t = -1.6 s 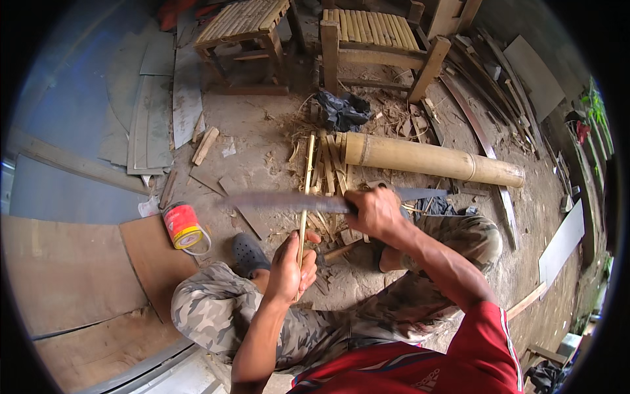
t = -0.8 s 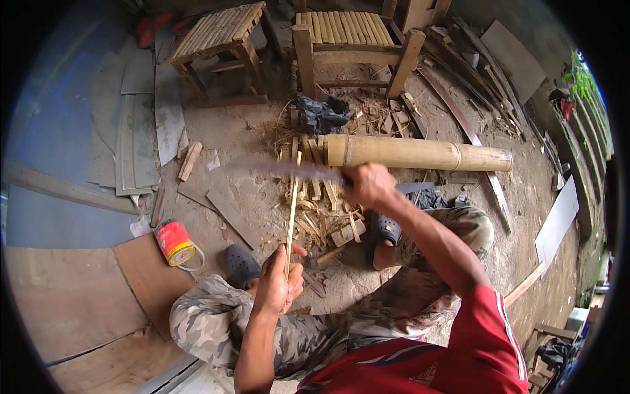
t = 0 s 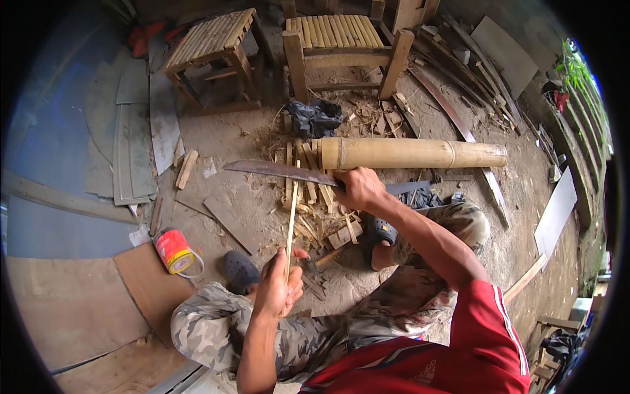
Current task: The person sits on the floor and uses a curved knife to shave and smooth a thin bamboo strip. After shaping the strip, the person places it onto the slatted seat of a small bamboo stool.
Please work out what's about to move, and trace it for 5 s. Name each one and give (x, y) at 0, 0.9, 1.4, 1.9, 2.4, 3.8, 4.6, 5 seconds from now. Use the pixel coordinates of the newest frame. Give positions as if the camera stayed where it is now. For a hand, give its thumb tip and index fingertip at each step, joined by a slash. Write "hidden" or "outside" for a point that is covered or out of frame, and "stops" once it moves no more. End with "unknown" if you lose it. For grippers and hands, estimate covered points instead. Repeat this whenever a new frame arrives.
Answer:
curved knife: (295, 173) (291, 190) (292, 183) (300, 163) (297, 181) (326, 160) (273, 240) (275, 245)
thin bamboo strip: (290, 234) (296, 227) (295, 226) (295, 225) (290, 222) (245, 228) (290, 212) (287, 212)
left hand: (279, 251)/(305, 258) (288, 249)/(306, 257) (283, 248)/(306, 257) (284, 245)/(306, 254) (278, 244)/(303, 252) (194, 264)/(230, 224) (276, 244)/(291, 247) (277, 244)/(288, 244)
right hand: (338, 195)/(338, 193) (337, 195)/(336, 192) (337, 192)/(337, 186) (344, 174)/(343, 168) (343, 195)/(345, 193) (322, 213)/(323, 215) (327, 243)/(333, 239) (324, 235)/(323, 224)

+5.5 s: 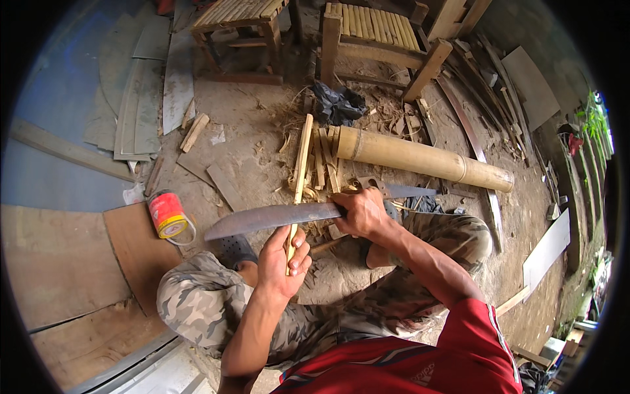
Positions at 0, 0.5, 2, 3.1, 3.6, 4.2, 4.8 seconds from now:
curved knife: (290, 214) (282, 241) (330, 138) (308, 165) (295, 227) (315, 159) (334, 127)
thin bamboo strip: (298, 194) (298, 190) (313, 195) (313, 198) (306, 204) (310, 204) (299, 191)
left hand: (282, 220)/(291, 232) (283, 219)/(293, 229) (292, 224)/(308, 226) (303, 233)/(310, 220) (301, 233)/(308, 222) (304, 232)/(310, 221) (291, 226)/(300, 213)
right hand: (337, 213)/(335, 203) (334, 222)/(330, 216) (362, 160)/(364, 164) (344, 191)/(360, 189) (329, 232)/(351, 213) (347, 182)/(364, 178) (367, 157)/(379, 171)

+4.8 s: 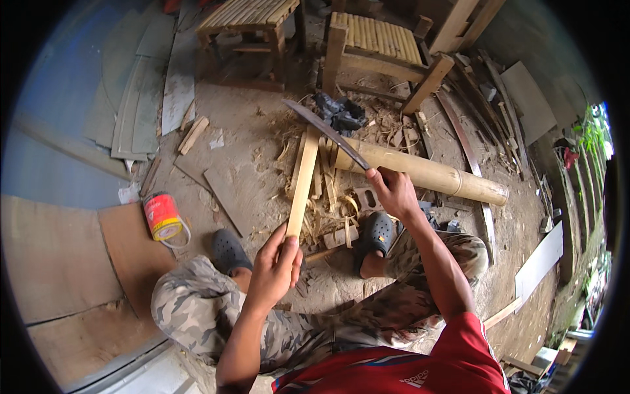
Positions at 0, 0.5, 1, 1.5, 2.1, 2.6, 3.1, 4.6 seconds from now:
curved knife: (336, 139) (272, 264) (278, 242) (287, 258) (284, 231) (324, 169) (278, 264) (310, 167)
thin bamboo strip: (299, 202) (295, 208) (294, 210) (298, 214) (297, 213) (296, 217) (290, 208) (309, 214)
left hand: (291, 236)/(299, 223) (285, 232)/(298, 215) (281, 232)/(297, 218) (287, 240)/(297, 225) (285, 233)/(299, 221) (281, 237)/(296, 225) (282, 230)/(290, 214) (293, 231)/(311, 225)
right hand: (367, 170)/(378, 184) (307, 273)/(332, 253) (315, 252)/(341, 242) (321, 257)/(341, 241) (320, 239)/(337, 230) (345, 182)/(362, 195) (310, 275)/(336, 256) (341, 187)/(356, 195)

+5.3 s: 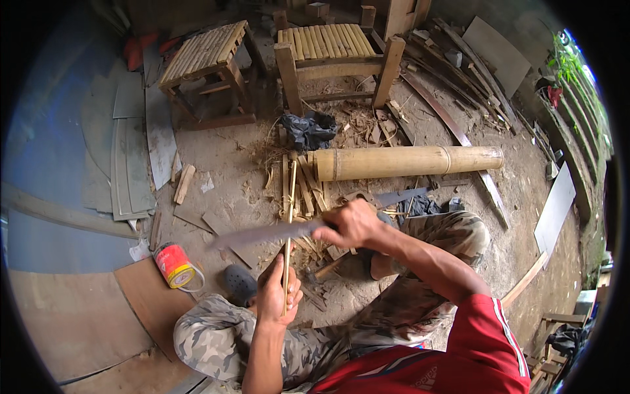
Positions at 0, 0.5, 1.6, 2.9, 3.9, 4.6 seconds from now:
curved knife: (285, 230) (326, 139) (324, 137) (291, 239) (290, 204) (302, 188)
thin bamboo strip: (288, 236) (302, 236) (290, 227) (295, 234) (287, 245) (290, 242)
left hand: (276, 257)/(291, 244) (285, 260)/(301, 250) (283, 260)/(290, 252) (288, 263)/(290, 253) (273, 269)/(287, 261) (279, 266)/(286, 257)
right hand: (314, 238)/(326, 223) (351, 161)/(368, 177) (352, 165)/(367, 182) (325, 239)/(348, 230) (327, 208)/(344, 204) (330, 201)/(351, 200)

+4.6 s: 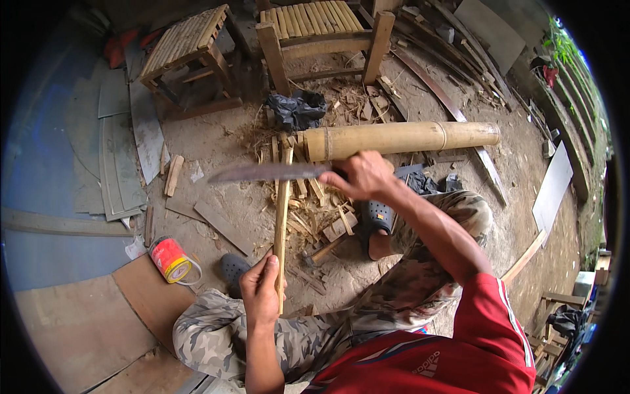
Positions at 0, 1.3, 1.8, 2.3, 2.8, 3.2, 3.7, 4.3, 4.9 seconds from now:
curved knife: (290, 171) (292, 157) (270, 193) (285, 170) (294, 174) (311, 161) (260, 243) (257, 225) (267, 187)
thin bamboo strip: (281, 230) (241, 218) (212, 228) (214, 248) (240, 237) (281, 230) (259, 244) (256, 247) (264, 260)
left hand: (271, 257)/(279, 246) (257, 250)/(256, 237) (251, 249)/(222, 225) (219, 254)/(234, 264) (219, 250)/(194, 230) (254, 265)/(259, 268) (251, 252)/(266, 249) (249, 252)/(265, 246) (257, 263)/(271, 258)
right hand: (320, 184)/(343, 181) (321, 214)/(335, 214) (289, 251)/(299, 243) (293, 240)/(301, 228) (303, 228)/(308, 220) (299, 184)/(303, 192) (300, 243)/(307, 233) (295, 219)/(300, 217) (297, 197)/(310, 201)

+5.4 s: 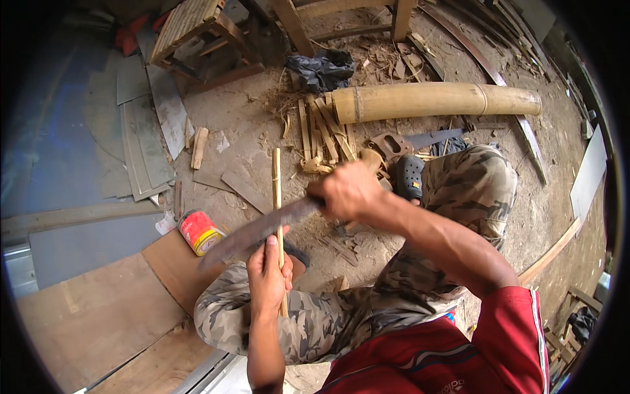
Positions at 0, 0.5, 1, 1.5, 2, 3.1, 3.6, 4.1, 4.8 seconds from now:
curved knife: (283, 216) (317, 120) (282, 224) (284, 220) (289, 239) (311, 145) (299, 175) (284, 210) (296, 149)
thin bamboo strip: (280, 231) (283, 233) (287, 219) (281, 220) (286, 220) (298, 222) (299, 218) stops
left hand: (269, 235)/(289, 228) (276, 239)/(289, 231) (269, 238)/(292, 219) (266, 238)/(293, 220) (271, 237)/(297, 221) (286, 241)/(303, 265) (291, 243)/(304, 268) (285, 236)/(300, 262) (288, 242)/(300, 266)
right hand: (322, 189)/(326, 189) (353, 137)/(358, 138) (337, 218)/(337, 211) (327, 213)/(329, 211) (333, 205)/(329, 205) (351, 169)/(350, 165) (341, 166)/(341, 165) (333, 189)/(330, 186) (340, 157)/(336, 155)

